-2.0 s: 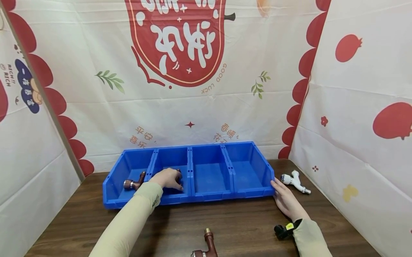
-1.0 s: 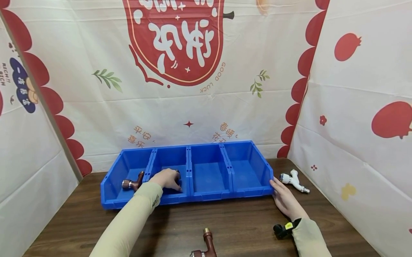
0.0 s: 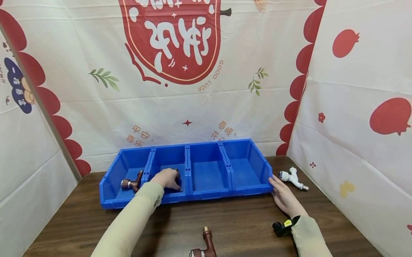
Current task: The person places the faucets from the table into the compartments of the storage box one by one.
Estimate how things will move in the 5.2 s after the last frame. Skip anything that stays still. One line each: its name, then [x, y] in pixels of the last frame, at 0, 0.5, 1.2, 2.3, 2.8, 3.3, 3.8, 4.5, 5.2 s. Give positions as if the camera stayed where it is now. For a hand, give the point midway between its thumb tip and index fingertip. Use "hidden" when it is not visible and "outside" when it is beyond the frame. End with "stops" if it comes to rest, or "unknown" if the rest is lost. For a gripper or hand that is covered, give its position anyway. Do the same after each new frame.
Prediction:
left hand: [187, 185] [187, 185] [187, 177] [186, 182] [185, 184] [181, 184] [171, 182] [147, 182] [126, 179]

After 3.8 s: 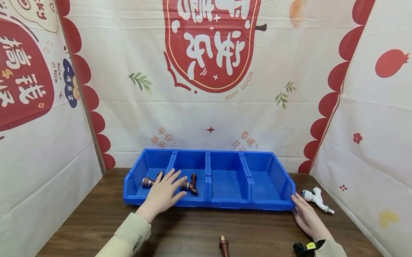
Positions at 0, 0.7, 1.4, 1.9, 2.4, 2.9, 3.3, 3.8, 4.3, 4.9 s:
left hand: [193, 185] [170, 182] [150, 177] [137, 172] [136, 178] [137, 179] [136, 180] [132, 186] stops

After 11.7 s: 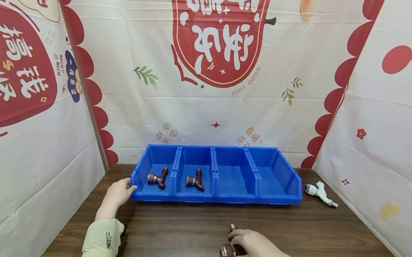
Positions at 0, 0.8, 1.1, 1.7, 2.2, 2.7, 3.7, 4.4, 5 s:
brown faucet with brass tip: [233, 248] [234, 246] [234, 243] [236, 229] [236, 222] [237, 217] [238, 211] [237, 202] [237, 198]
right hand: [239, 255] [240, 253] [241, 248] [241, 235] [241, 227] [243, 221] [244, 213] [243, 205] [243, 200]

